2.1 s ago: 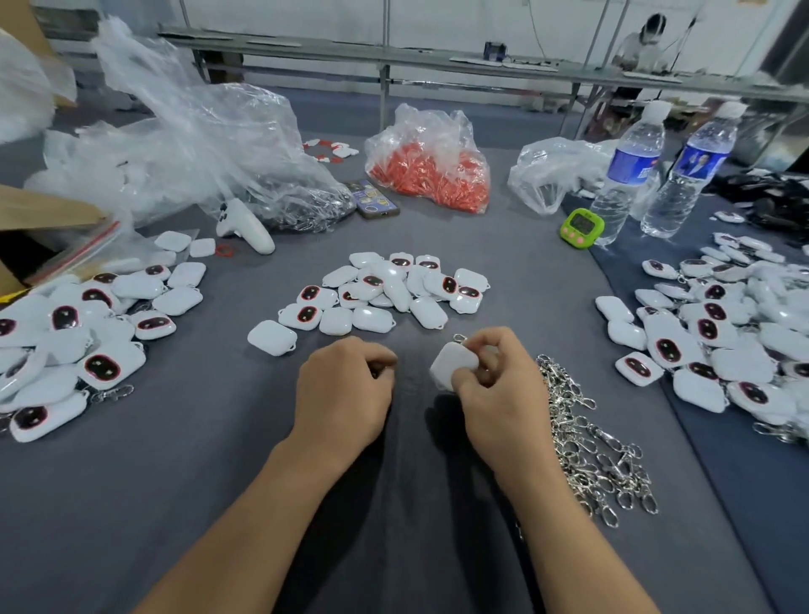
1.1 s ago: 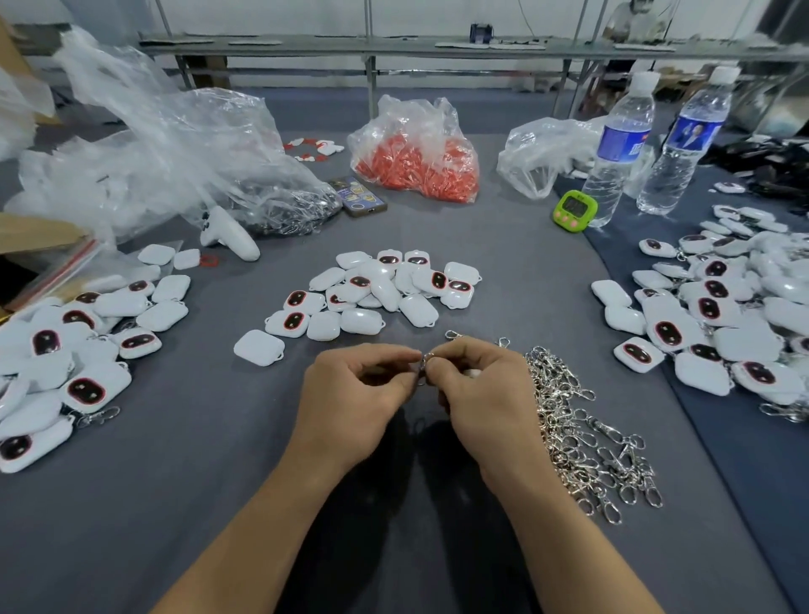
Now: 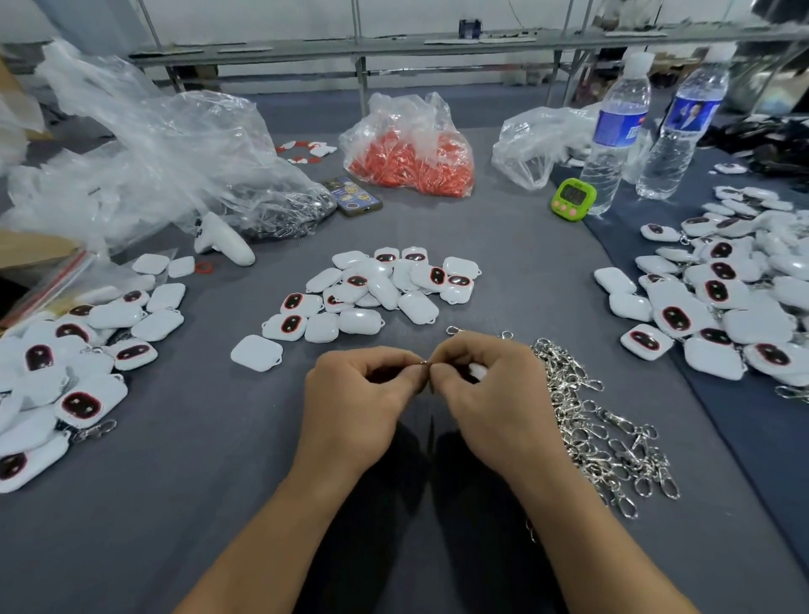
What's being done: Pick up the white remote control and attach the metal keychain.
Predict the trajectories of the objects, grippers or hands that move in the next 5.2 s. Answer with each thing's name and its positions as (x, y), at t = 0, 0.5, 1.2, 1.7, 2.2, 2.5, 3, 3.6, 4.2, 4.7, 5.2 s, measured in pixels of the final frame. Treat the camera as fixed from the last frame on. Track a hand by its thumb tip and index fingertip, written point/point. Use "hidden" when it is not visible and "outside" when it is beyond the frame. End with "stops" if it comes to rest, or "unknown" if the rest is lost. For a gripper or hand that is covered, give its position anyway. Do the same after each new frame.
white remote control: (477, 371) (468, 374) (464, 380) (457, 377) (463, 356) (446, 375) (445, 380) (442, 385) (444, 382) (460, 366) (459, 371)
metal keychain clasp: (427, 370) (427, 384) (421, 390) (416, 388) (420, 390) (417, 390) (416, 391) (411, 392) (404, 391) (428, 365) (429, 376)
left hand: (423, 368)/(431, 361) (421, 385)/(430, 373) (412, 395)/(422, 404) (418, 389)/(414, 392) (420, 393)/(425, 388) (420, 395)/(434, 383) (423, 391)/(424, 391) (419, 390)/(420, 388) (424, 394)/(422, 395) (425, 367)/(435, 353) (432, 384)/(436, 381)
right hand: (436, 370)/(430, 374) (438, 369)/(432, 376) (433, 373)/(420, 384) (455, 387)/(430, 369) (460, 360)/(463, 341) (443, 374)/(439, 363) (449, 382)/(440, 375) (445, 376)/(440, 376) (442, 384)/(437, 376) (455, 369)/(446, 355) (454, 372)/(445, 360)

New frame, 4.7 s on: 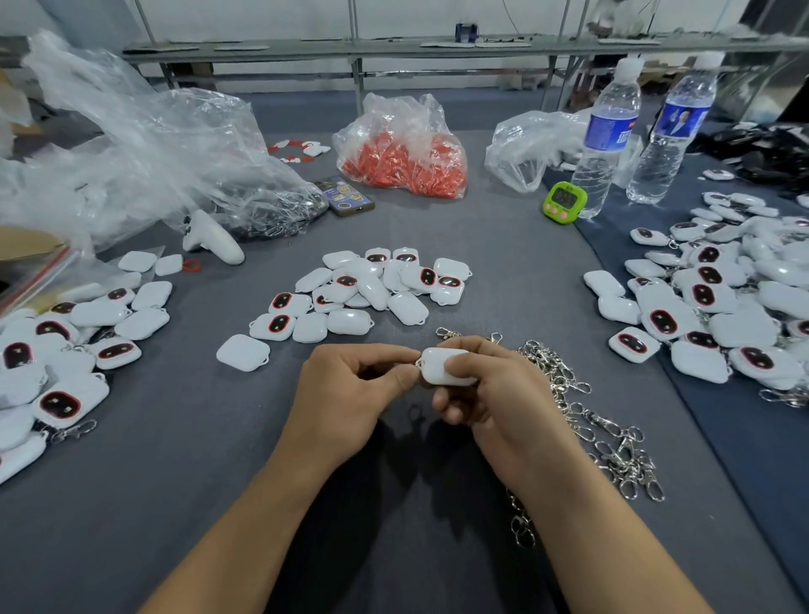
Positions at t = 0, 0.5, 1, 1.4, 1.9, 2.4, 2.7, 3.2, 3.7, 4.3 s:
white remote control: (447, 367) (447, 372) (447, 364) (454, 357) (453, 356) (446, 359) (450, 352) (438, 362) (442, 374) (773, 299)
left hand: (413, 368)/(423, 354) (420, 385)/(423, 383) (421, 373)/(418, 394) (427, 363)/(441, 365) (428, 365)/(436, 379) (431, 389)/(417, 413) (440, 365)/(449, 378) (425, 388)/(413, 403) (412, 378)/(404, 385) (415, 378)/(418, 366)
right hand: (443, 370)/(434, 356) (442, 373)/(432, 361) (441, 366)/(432, 351) (448, 358)/(434, 345) (450, 358)/(434, 339) (431, 362)/(423, 344) (454, 345)/(439, 332) (426, 369)/(420, 345) (439, 387)/(436, 366) (471, 347)/(490, 302)

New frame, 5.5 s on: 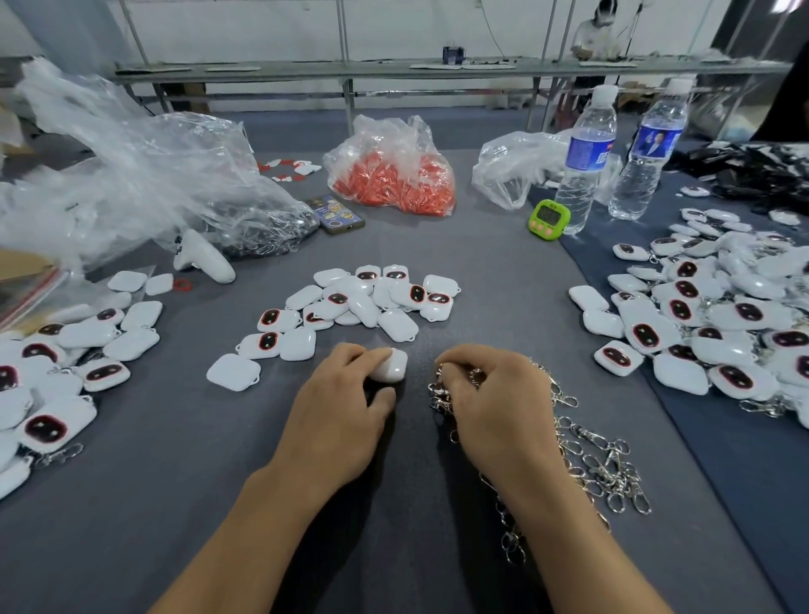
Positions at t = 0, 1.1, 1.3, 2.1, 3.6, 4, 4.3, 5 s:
white remote control: (388, 366) (389, 377) (405, 384) (410, 414) (437, 389) (436, 394) (439, 391) (449, 385)
white remote control: (233, 372) (330, 377) (318, 369) stops
white remote control: (260, 346) (355, 353) stops
metal keychain clasp: (442, 380) (429, 381) (426, 381) (437, 372) (405, 391) (407, 392) (403, 394) (409, 402)
left hand: (391, 384)/(394, 344) (368, 369)/(370, 325) (402, 384)/(404, 342) (405, 397)/(410, 362) (394, 379)/(403, 371) (401, 395)/(410, 368) (395, 392)/(409, 387) (402, 396)/(410, 387)
right hand: (447, 366)/(438, 367) (404, 392)/(394, 410) (428, 375)/(410, 383) (438, 369)/(440, 370) (406, 388)/(406, 389) (412, 399)/(406, 394) (407, 396)/(405, 392) (416, 391)/(407, 393)

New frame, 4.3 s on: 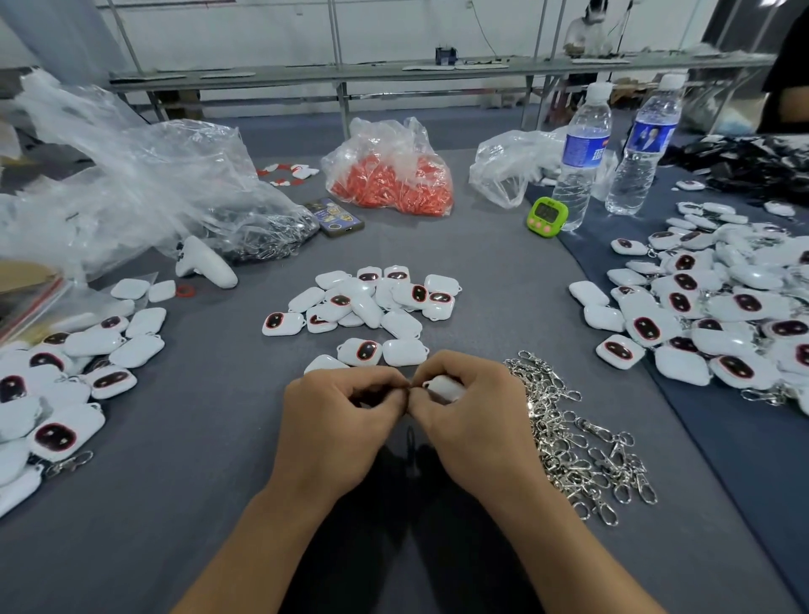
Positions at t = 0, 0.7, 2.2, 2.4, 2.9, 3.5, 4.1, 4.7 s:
white remote control: (445, 389) (454, 382) (415, 375) (451, 361) (427, 391) (431, 389) (431, 391) (436, 384)
metal keychain clasp: (410, 392) (415, 400) (376, 392) (389, 401) (397, 404) (398, 392) (405, 399) (408, 392)
left hand: (401, 391)/(415, 385) (408, 395)/(416, 385) (376, 395)/(369, 405) (391, 410)/(387, 409) (401, 414)/(404, 409) (396, 406)/(409, 385) (410, 409)/(408, 407) (411, 398)/(401, 420)
right hand: (413, 395)/(411, 390) (422, 389)/(413, 391) (405, 385)/(403, 365) (443, 363)/(443, 358) (419, 385)/(420, 374) (429, 387)/(426, 377) (428, 386)/(425, 378) (431, 378)/(425, 367)

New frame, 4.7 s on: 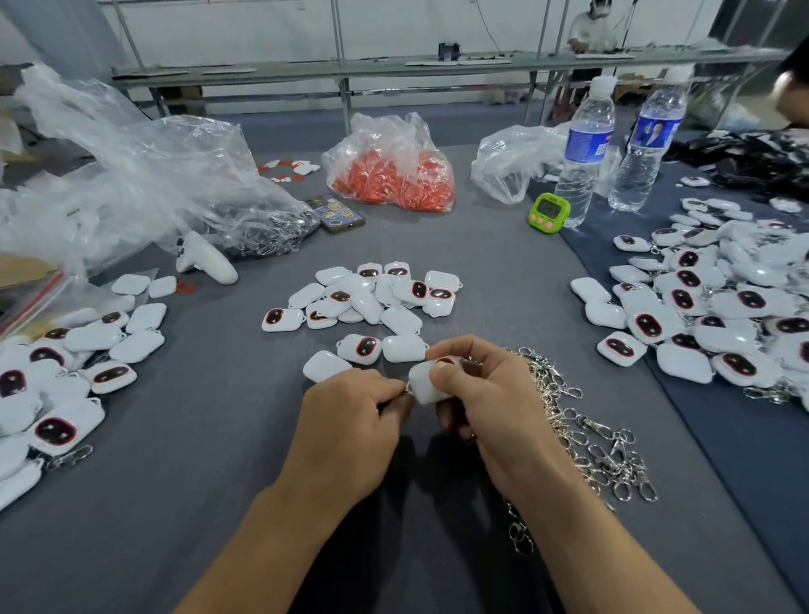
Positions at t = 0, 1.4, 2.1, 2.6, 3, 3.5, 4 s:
white remote control: (435, 380) (440, 368) (430, 372) (444, 370) (434, 378) (710, 308) (701, 314)
left hand: (410, 394)/(400, 417) (432, 387)/(430, 390) (404, 402)/(398, 421) (418, 385)/(421, 413) (414, 394)/(403, 414) (404, 390)/(404, 400) (350, 374)/(338, 333)
right hand: (430, 374)/(424, 363) (437, 361)/(427, 350) (410, 380)/(410, 362) (435, 364)/(424, 351) (433, 371)/(421, 357) (591, 305)/(583, 291) (462, 377)/(463, 335)

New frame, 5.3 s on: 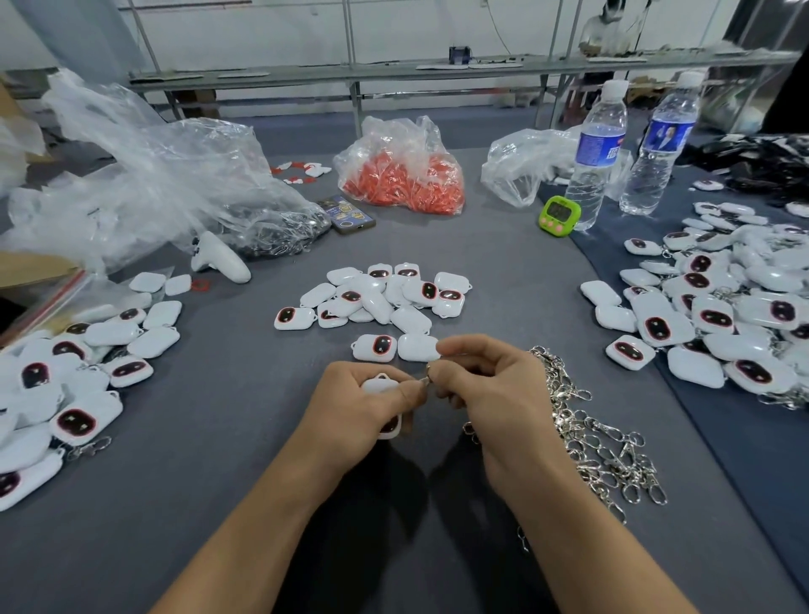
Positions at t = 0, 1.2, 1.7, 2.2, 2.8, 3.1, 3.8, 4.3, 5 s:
white remote control: (383, 404) (366, 394) (362, 388) (441, 384) (448, 391) (461, 380) (466, 381) (458, 378) (448, 374)
metal keychain clasp: (426, 379) (407, 400) (414, 384) (410, 391) (410, 397) (416, 384) (425, 389) (423, 410) (408, 398)
left hand: (428, 383)/(422, 404) (403, 378)/(406, 380) (400, 373)/(405, 374) (406, 384)/(409, 364) (401, 395)/(416, 356) (414, 385)/(419, 365) (416, 384)/(424, 373) (415, 414)/(427, 406) (411, 406)/(406, 404)
right hand: (431, 374)/(435, 352) (410, 396)/(384, 377) (370, 408)/(370, 362) (432, 365)/(421, 365) (414, 398)/(406, 390) (416, 381)/(414, 379) (425, 380)/(423, 377) (422, 404)/(419, 399) (435, 383)/(445, 357)

